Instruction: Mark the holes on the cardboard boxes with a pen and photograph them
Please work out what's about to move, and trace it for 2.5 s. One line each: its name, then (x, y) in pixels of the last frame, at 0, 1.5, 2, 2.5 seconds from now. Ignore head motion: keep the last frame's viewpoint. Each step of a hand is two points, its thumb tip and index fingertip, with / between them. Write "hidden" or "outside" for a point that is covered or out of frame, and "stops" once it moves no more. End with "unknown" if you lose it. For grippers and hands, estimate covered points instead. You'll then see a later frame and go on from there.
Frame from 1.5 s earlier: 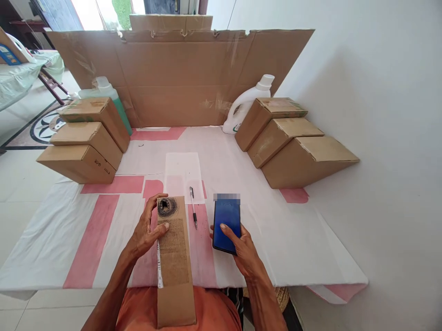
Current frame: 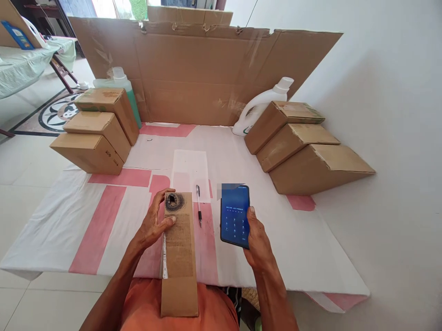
long cardboard box with a circled hole: (180, 253) (189, 252) (166, 198) (140, 189)
left hand: (177, 217)/(175, 192) (144, 229)/(160, 250) (151, 212)/(151, 192) (138, 207)/(132, 200)
right hand: (249, 206)/(229, 215) (183, 207)/(179, 223) (207, 201)/(187, 196) unknown

